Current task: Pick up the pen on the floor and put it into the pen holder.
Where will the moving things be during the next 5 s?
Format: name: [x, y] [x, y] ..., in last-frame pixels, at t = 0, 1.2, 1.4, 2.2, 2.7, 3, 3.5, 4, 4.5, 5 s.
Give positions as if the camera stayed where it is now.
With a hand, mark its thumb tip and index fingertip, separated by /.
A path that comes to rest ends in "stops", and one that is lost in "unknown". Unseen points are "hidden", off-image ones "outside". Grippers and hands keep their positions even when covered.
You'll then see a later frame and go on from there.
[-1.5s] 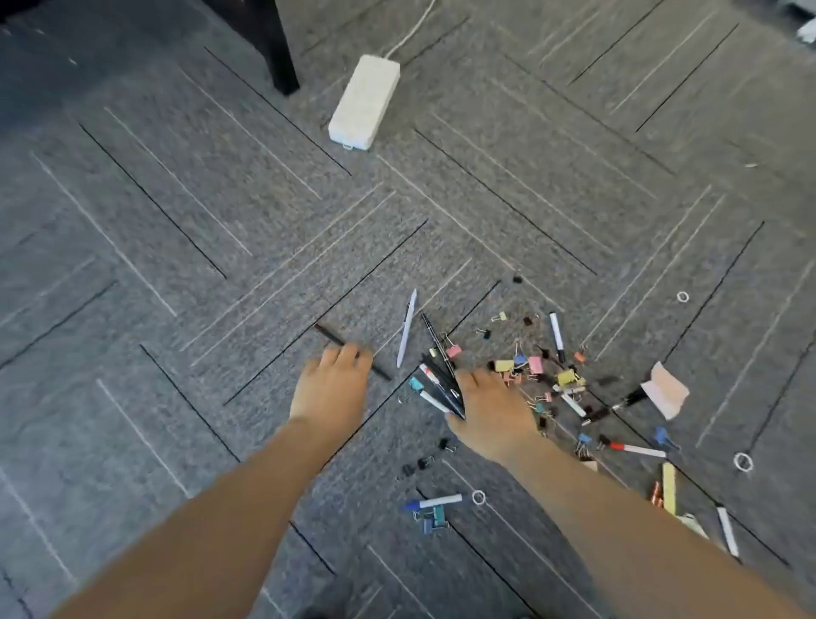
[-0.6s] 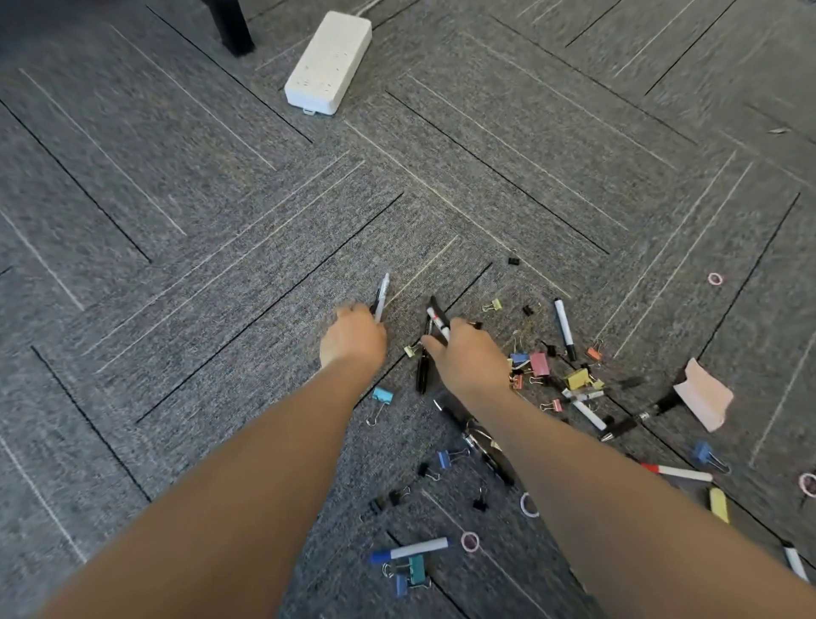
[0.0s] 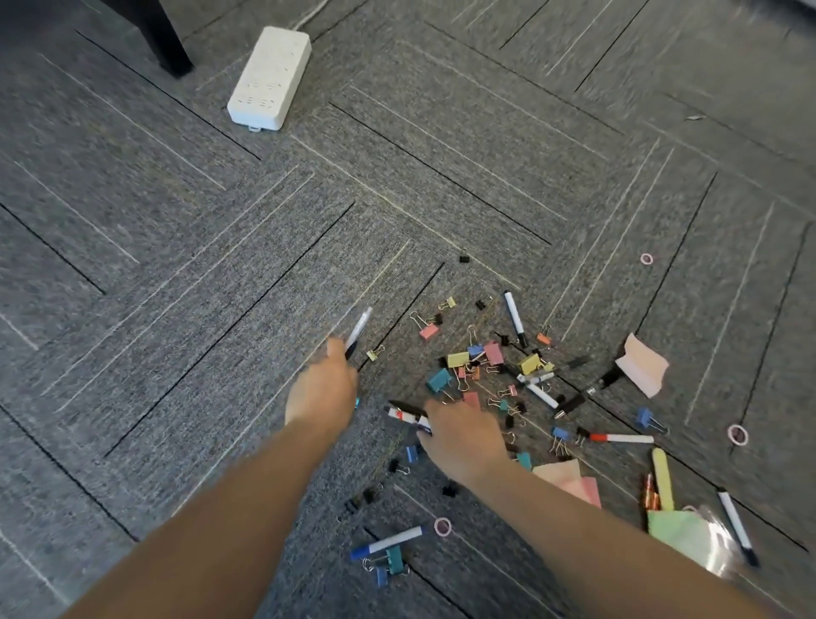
bunch of pale grey and black pens: [356, 334] [591, 351] [572, 356] [422, 305] [446, 363] [527, 376] [669, 440] [640, 357] hidden hidden
bunch of black pens and markers: [409, 415] [639, 378] [622, 365] [544, 347] [516, 376] [656, 431] [738, 492] [752, 425] hidden hidden
left hand: [341, 365]/[338, 355] [584, 363]/[565, 355] [553, 371]/[541, 358] [406, 321]/[382, 327] [439, 371]/[420, 381] [518, 389]/[501, 386] [657, 451]/[642, 442] [624, 372]/[603, 360] unknown
right hand: [417, 424]/[428, 410] [608, 383]/[616, 400] [599, 376]/[610, 391] [569, 366]/[569, 333] [522, 393]/[536, 382] [645, 447]/[656, 456] [740, 515]/[749, 517] [743, 445]/[760, 448] unknown

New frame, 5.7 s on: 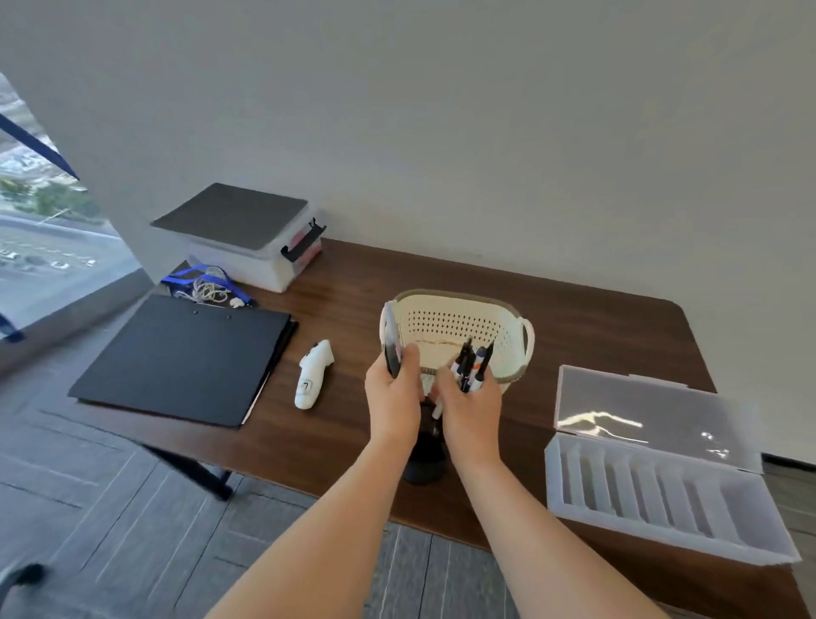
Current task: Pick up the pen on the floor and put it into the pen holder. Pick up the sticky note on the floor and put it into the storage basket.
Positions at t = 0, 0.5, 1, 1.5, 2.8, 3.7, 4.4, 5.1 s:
bunch of pale grey and black pens: [391, 345] [404, 422] [404, 422] hidden hidden hidden hidden hidden
bunch of black pens and markers: [469, 368] [425, 421] [425, 421] hidden hidden hidden hidden hidden
left hand: [410, 348]/[412, 364] [406, 359]/[414, 367] [536, 445]/[534, 453] outside outside outside outside outside
right hand: [441, 372]/[445, 351] [428, 376]/[435, 361] [575, 461]/[562, 484] unknown

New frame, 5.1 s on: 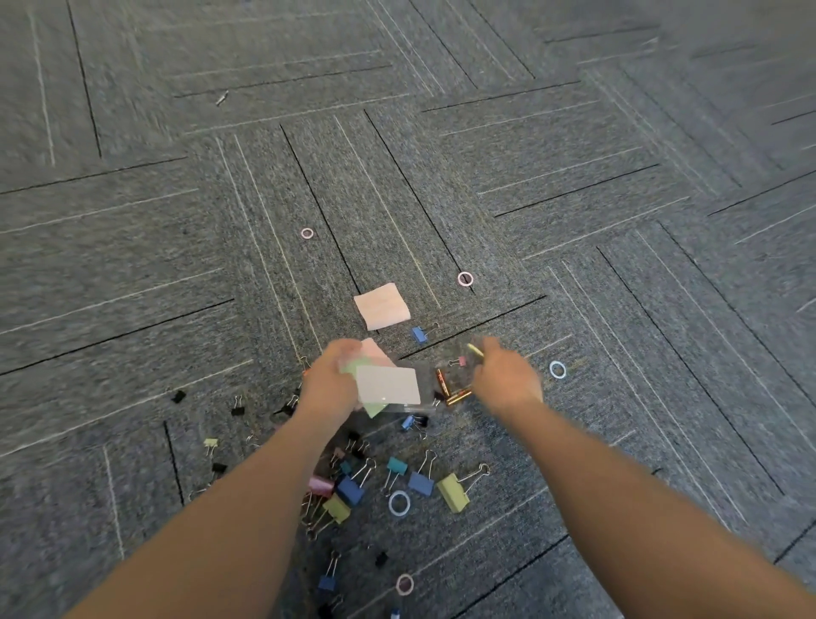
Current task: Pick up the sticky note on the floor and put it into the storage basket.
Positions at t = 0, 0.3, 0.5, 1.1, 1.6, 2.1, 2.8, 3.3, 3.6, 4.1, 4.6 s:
stack of pink sticky notes: [371, 355] [358, 355] [355, 340] [336, 347] [373, 333] [435, 333] [461, 351] [477, 367] [456, 363] [366, 308] [376, 316]
white and green sticky notes: [386, 385] [358, 377] [371, 377] [362, 376] [430, 355] [520, 353] [571, 387] [596, 434] [555, 430] [344, 266] [436, 269]
yellow utility knife: [476, 350] [467, 381] [470, 371] [476, 345] [533, 351] [558, 363] [567, 446] [558, 477] [548, 460] [496, 280] [473, 265]
light blue binder ring: [557, 370] [557, 370] [557, 370] [557, 370] [553, 366] [548, 363] [563, 456] hidden hidden hidden hidden
left hand: [341, 385]/[360, 348] [338, 376]/[362, 360] [348, 359]/[353, 348] [316, 372]/[328, 356] [357, 353]/[358, 333] [417, 348]/[422, 328] [441, 360]/[449, 342] [456, 379]/[462, 362] [434, 374]/[444, 355] [336, 318]/[350, 300] [358, 331]/[364, 319]
right hand: [482, 367]/[481, 351] [477, 404]/[460, 372] [458, 407]/[458, 388] [472, 358]/[478, 350] [528, 360]/[528, 360] [547, 369]/[560, 363] [568, 454]/[572, 460] [554, 484]/[566, 467] [543, 464]/[548, 474] [489, 293]/[515, 297] [470, 273]/[476, 269]

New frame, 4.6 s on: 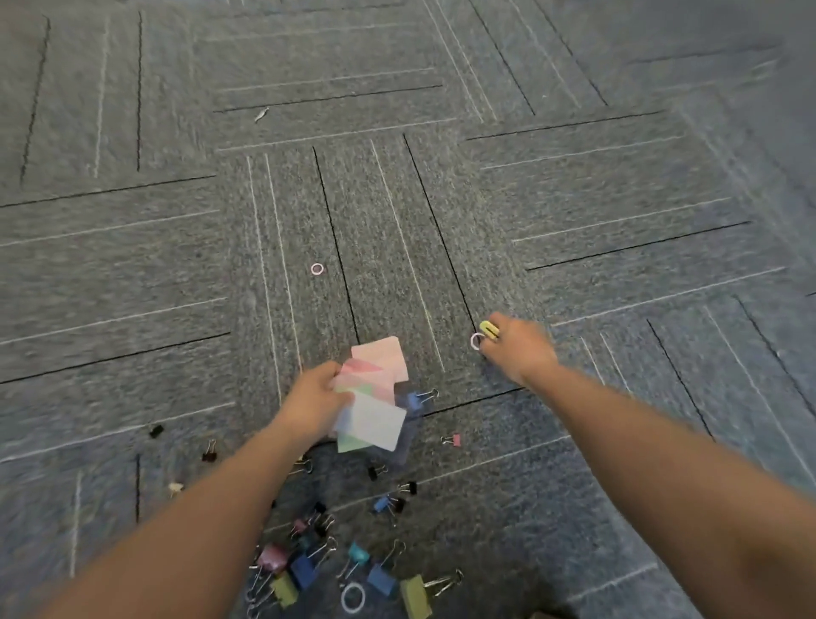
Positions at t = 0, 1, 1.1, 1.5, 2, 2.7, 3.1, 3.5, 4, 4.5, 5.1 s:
stack of pink sticky notes: [365, 380] [238, 360] [211, 371] [200, 382] [173, 388] hidden hidden hidden hidden hidden hidden
white and green sticky notes: [374, 421] [271, 385] [249, 395] [239, 403] [217, 419] hidden hidden hidden hidden hidden hidden
single pink sticky note: [381, 357] [239, 343] [213, 353] [208, 361] [201, 361] hidden hidden hidden hidden hidden hidden
yellow utility knife: [490, 329] [341, 268] [322, 261] [309, 272] [295, 341] hidden hidden hidden hidden hidden hidden
left hand: [342, 395]/[351, 382] [242, 385]/[219, 365] [219, 397]/[200, 378] [212, 404]/[193, 384] [182, 413]/[174, 388] unknown
right hand: [482, 341]/[489, 337] [338, 279]/[343, 271] [320, 269]/[324, 258] [310, 280]/[320, 284] [299, 358]/[312, 365] unknown

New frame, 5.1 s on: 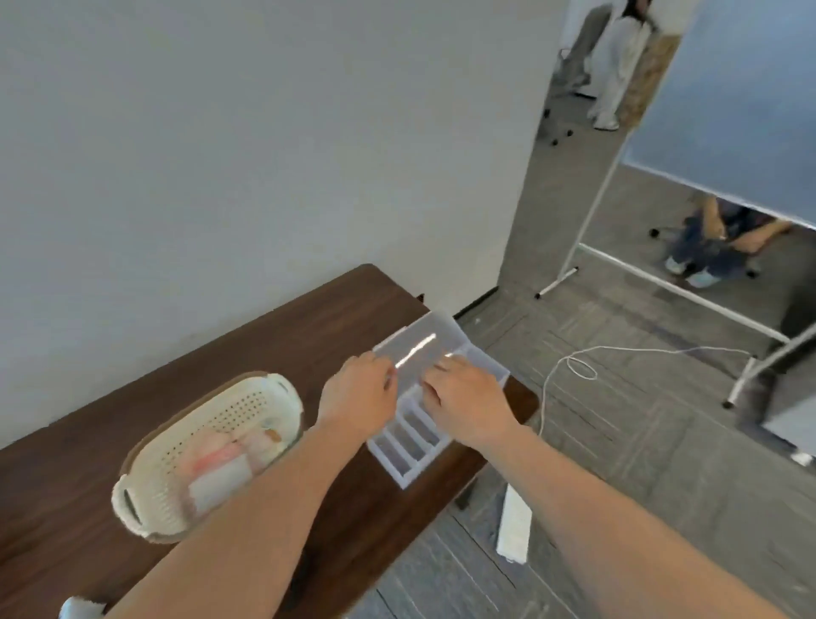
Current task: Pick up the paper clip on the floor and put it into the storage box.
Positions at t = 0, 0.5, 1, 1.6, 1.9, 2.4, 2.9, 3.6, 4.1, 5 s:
handful of pink, teal and black binder clips: hidden outside outside outside outside outside outside outside outside [555, 458]
handful of blue and yellow binder clips: hidden hidden outside outside outside outside outside outside outside [647, 454]
left hand: [392, 368]/[393, 371] outside outside outside outside outside outside outside outside [545, 436]/[540, 448]
right hand: [425, 387]/[429, 392] outside outside outside outside outside outside outside outside [629, 453]/[641, 464]

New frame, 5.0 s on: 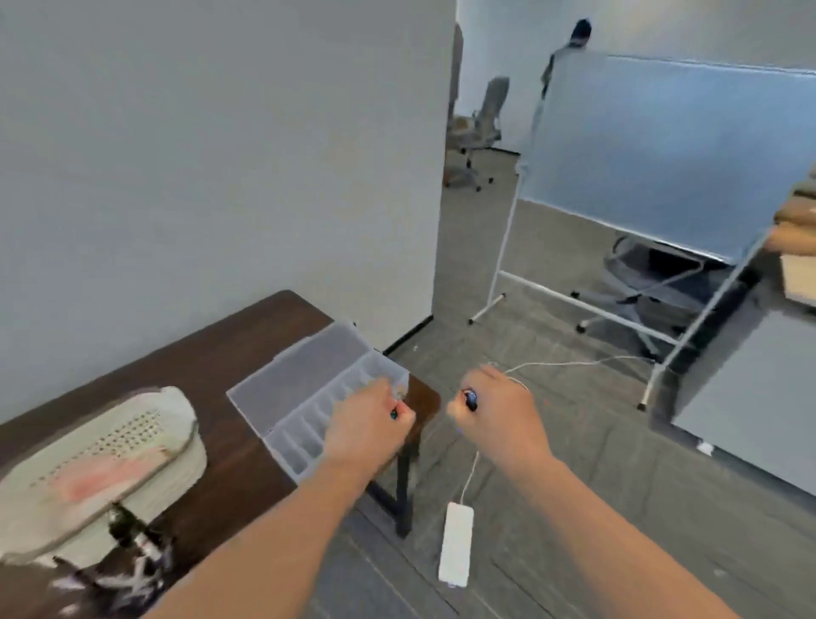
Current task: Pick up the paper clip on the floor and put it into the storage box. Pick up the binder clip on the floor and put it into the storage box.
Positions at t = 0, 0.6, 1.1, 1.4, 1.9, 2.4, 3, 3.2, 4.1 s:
handful of pink, teal and black binder clips: [395, 412] [314, 399] [314, 409] [314, 416] hidden hidden hidden hidden hidden
handful of blue and yellow binder clips: [471, 400] [340, 371] [345, 402] [345, 402] hidden hidden hidden hidden hidden
left hand: [397, 400]/[390, 410] [319, 393]/[315, 395] [324, 395]/[328, 394] [398, 399]/[397, 407] [621, 611]/[611, 611] outside outside outside outside
right hand: [461, 403]/[470, 411] [335, 377]/[340, 378] [346, 366]/[349, 373] [411, 374]/[411, 381] outside outside outside outside outside

